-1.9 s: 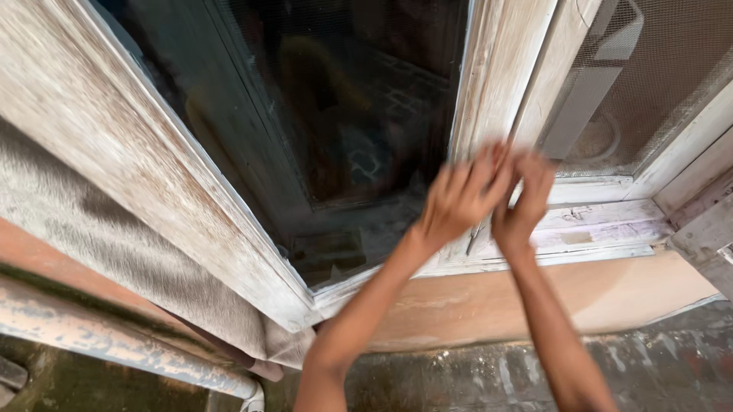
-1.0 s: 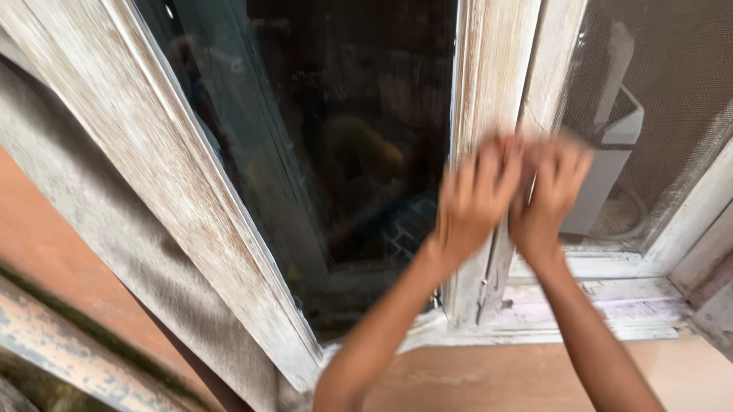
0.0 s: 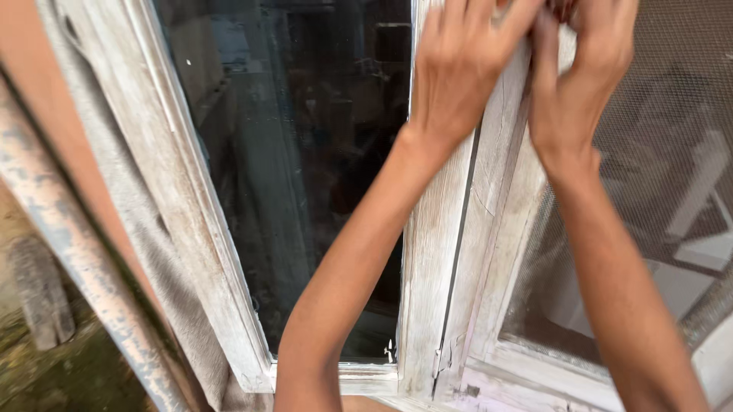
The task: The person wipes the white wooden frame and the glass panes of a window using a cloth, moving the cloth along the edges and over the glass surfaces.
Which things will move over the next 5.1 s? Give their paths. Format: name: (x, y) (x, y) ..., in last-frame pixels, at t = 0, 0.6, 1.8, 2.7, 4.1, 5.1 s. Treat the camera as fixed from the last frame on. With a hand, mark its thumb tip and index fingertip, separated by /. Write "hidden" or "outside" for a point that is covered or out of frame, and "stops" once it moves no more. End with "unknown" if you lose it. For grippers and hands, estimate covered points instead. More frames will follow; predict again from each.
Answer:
red and white patterned cloth: (552, 9) outside (473, 246) (472, 307) (457, 275) (534, 157)
left hand: (498, 39)/outside (436, 16)/outside (456, 258)/(464, 244) (454, 325)/(465, 313) (451, 279)/(466, 274) (539, 177)/(534, 158)
right hand: (547, 42)/(554, 26) (487, 11)/outside (500, 257)/(495, 229) (482, 332)/(479, 307) (466, 277)/(470, 260) (555, 163)/(567, 148)

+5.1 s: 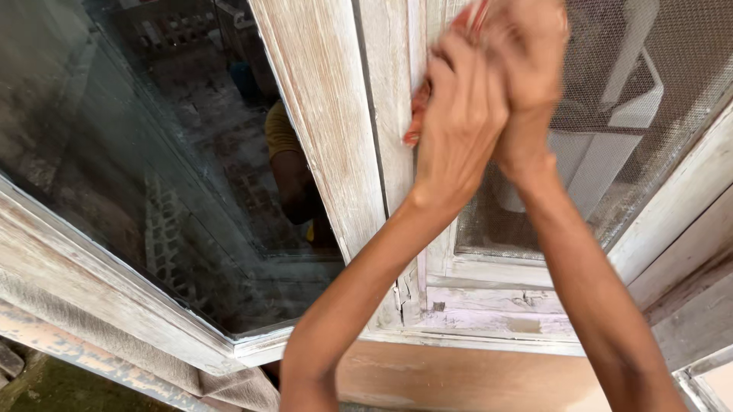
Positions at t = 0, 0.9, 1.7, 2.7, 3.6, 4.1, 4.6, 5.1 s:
red and white patterned cloth: (456, 57) (577, 287) (587, 297) outside outside hidden hidden hidden
left hand: (466, 85)/(456, 59) (572, 304)/(581, 292) (561, 326)/(577, 314) outside outside unknown
right hand: (484, 60)/(496, 34) (615, 301)/(604, 271) (599, 336)/(591, 303) outside unknown

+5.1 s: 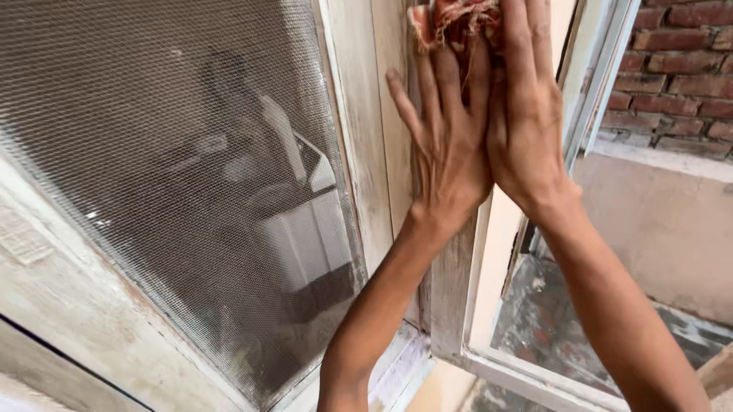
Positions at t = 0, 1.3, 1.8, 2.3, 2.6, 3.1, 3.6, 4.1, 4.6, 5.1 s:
red and white patterned cloth: (460, 25) outside outside outside outside outside outside outside outside (670, 358)
left hand: (500, 105)/(470, 45) outside/(698, 286) outside outside outside outside outside outside outside (671, 378)/(690, 363)
right hand: (502, 72)/(513, 9) outside outside outside outside outside outside outside outside outside

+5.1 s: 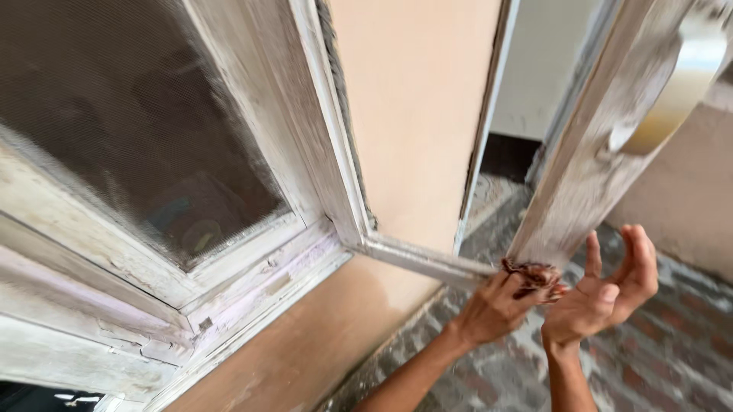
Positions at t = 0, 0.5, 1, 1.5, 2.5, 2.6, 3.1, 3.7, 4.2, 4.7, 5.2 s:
red and white patterned cloth: (530, 280) (490, 293) (435, 276) (417, 275) (290, 237) (263, 264) (160, 300) (234, 211) (193, 104) (127, 52) (1, 98)
left hand: (527, 297)/(544, 285) (489, 305)/(502, 297) (433, 277)/(440, 262) (412, 280)/(414, 269) (301, 259)/(304, 239) (272, 289)/(283, 272) (160, 323)/(170, 295) (245, 238)/(234, 217) (205, 142)/(190, 120) (144, 90)/(120, 60) outside
right hand: (610, 289)/(630, 251) (509, 311)/(519, 282) (525, 286)/(570, 270) (470, 306)/(496, 296) (299, 255)/(288, 233) (273, 269)/(263, 255) (257, 265)/(236, 247) (264, 267)/(258, 242) (264, 273)/(244, 249) stops

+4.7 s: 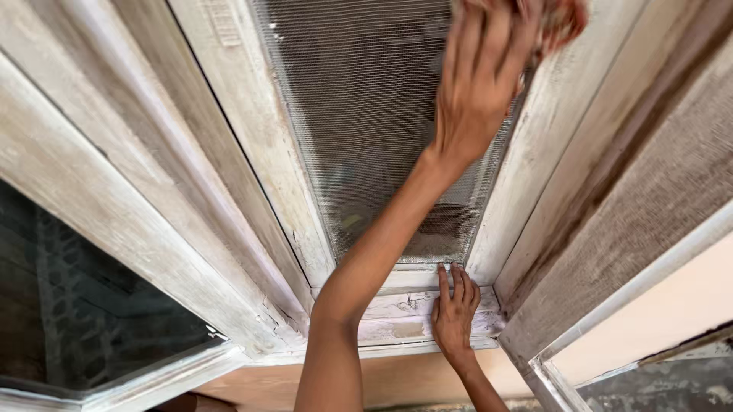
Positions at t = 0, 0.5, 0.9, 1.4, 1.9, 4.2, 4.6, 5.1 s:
red and white patterned cloth: (533, 21) (384, 21) (408, 86) (399, 90) outside outside (383, 175) (415, 227)
left hand: (501, 68)/(525, 30) (367, 31)/outside (396, 107)/(399, 77) (417, 93)/(389, 64) (455, 32)/outside outside (372, 177)/(386, 152) (419, 226)/(431, 208)

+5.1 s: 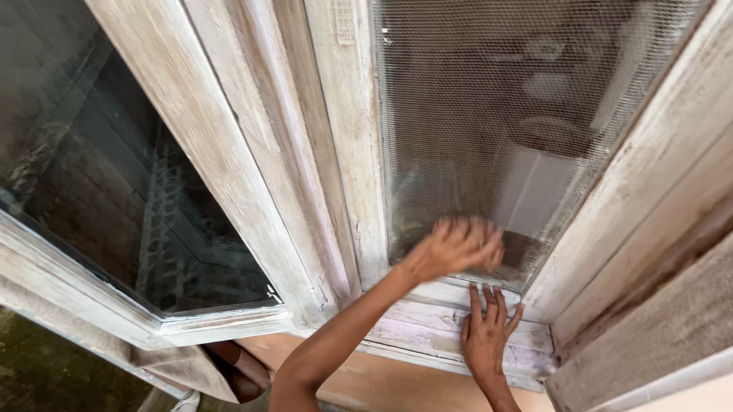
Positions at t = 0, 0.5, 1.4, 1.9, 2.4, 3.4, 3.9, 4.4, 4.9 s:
red and white patterned cloth: (475, 243) (447, 215) (405, 163) outside outside outside outside outside outside
left hand: (479, 243)/(498, 229) (438, 224)/(442, 205) (408, 156)/(408, 129) (402, 19)/outside unknown
right hand: (470, 315)/(475, 286) (466, 298)/(475, 270) (432, 302)/(437, 272) (428, 303)/(439, 275) (422, 299)/(433, 269) (410, 289)/(421, 256) (644, 80)/(703, 12) (710, 83)/outside (693, 121)/outside

